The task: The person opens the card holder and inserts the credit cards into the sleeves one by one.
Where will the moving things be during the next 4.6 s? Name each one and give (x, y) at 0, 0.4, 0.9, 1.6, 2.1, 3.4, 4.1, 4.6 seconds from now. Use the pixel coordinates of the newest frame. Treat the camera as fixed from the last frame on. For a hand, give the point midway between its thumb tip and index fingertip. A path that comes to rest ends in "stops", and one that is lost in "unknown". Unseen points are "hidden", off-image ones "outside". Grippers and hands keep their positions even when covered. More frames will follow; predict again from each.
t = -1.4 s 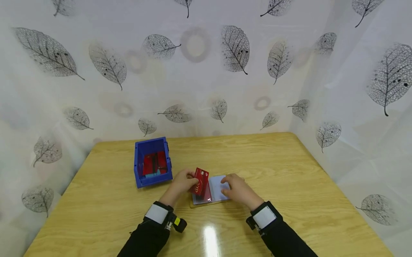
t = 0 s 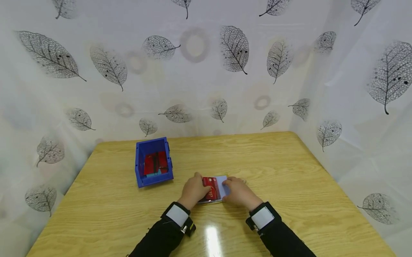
red credit card: (209, 188) (217, 189) (220, 189) (219, 188) (215, 185) (202, 186) (202, 190) (202, 190)
left hand: (206, 185) (211, 184) (213, 186) (200, 196) (200, 196) (199, 192) (191, 186) (159, 163)
right hand: (222, 193) (222, 193) (221, 189) (221, 189) (218, 182) (204, 194) (215, 194) (208, 196)

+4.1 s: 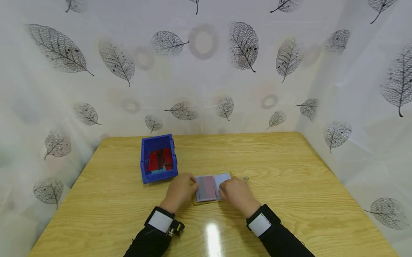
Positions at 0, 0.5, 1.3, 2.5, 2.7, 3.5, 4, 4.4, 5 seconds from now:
red VIP credit card: (155, 161) hidden hidden (215, 156) (219, 158) (223, 179) (223, 187) (222, 186) (214, 187)
left hand: (196, 184) (164, 160) (162, 160) (210, 157) (215, 159) (210, 185) (208, 192) stops
right hand: (221, 192) (213, 194) (215, 195) (220, 161) (222, 160) (227, 176) (227, 184) (225, 184) (217, 185)

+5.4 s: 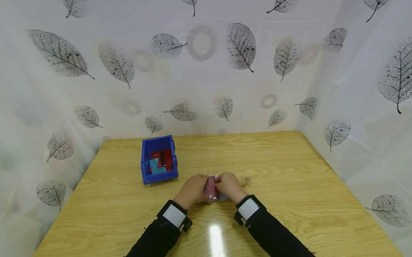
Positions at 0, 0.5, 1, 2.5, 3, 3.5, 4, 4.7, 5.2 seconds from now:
yellow card holder with clear sleeves: (216, 188) (215, 190) (208, 193) stops
red VIP credit card: (210, 188) (209, 190) (200, 193) stops
red credit card with magnetic stripe: (165, 158) (165, 158) (165, 158) hidden hidden hidden hidden (171, 146) (197, 175)
left hand: (210, 191) (207, 192) (199, 189) (162, 158) (162, 161) (161, 160) (161, 158) (167, 147) (193, 175)
right hand: (215, 187) (215, 188) (223, 193) stops

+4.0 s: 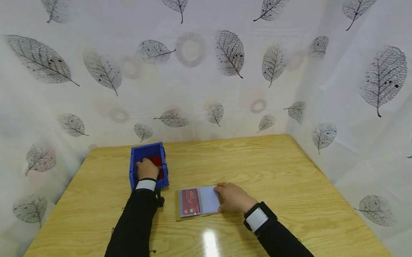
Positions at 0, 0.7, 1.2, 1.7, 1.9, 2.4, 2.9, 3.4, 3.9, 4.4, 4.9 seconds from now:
yellow card holder with clear sleeves: (198, 202) (199, 201) (199, 201) (200, 200) (199, 200) (200, 200) (200, 199) (199, 201) (201, 200) (202, 200) (212, 197)
red VIP credit card: (190, 202) (190, 202) (190, 202) (190, 202) (190, 202) (190, 202) (190, 202) (190, 202) (196, 200) (194, 201) (204, 198)
red credit card with magnetic stripe: hidden (161, 153) (188, 182) (193, 196) (194, 197) (198, 199) (205, 198) (212, 197) (210, 198) (210, 197) (221, 195)
left hand: (151, 165) (157, 154) (184, 183) (190, 191) (189, 190) (194, 195) (201, 191) (208, 192) (198, 199) (193, 203) (204, 200)
right hand: (216, 200) (216, 200) (216, 200) (215, 200) (215, 200) (215, 200) (215, 199) (215, 198) (215, 197) (213, 195) (221, 193)

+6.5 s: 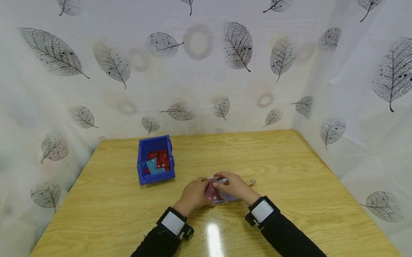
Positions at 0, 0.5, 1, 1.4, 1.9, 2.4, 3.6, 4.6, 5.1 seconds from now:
red credit card with magnetic stripe: (220, 187) (211, 191) stops
red VIP credit card: (164, 159) (164, 159) (164, 159) hidden hidden hidden (209, 173) (228, 189) (227, 188)
left hand: (213, 193) (205, 192) (187, 163) (162, 153) (159, 158) (160, 158) (206, 170) (208, 197) (208, 197)
right hand: (214, 180) (214, 189) (228, 184) (229, 187) (229, 186) (230, 187) (212, 171) (232, 187) (231, 186)

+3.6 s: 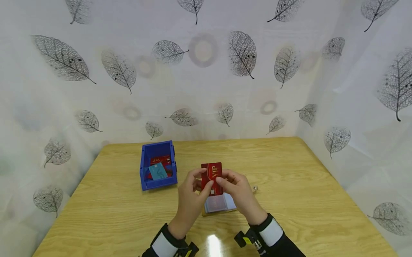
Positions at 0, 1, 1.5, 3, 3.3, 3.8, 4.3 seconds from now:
red VIP credit card: (212, 179) (230, 196) (230, 195) (233, 200) stops
left hand: (209, 176) (211, 204) stops
right hand: (215, 177) (234, 194) (234, 193) (236, 197) stops

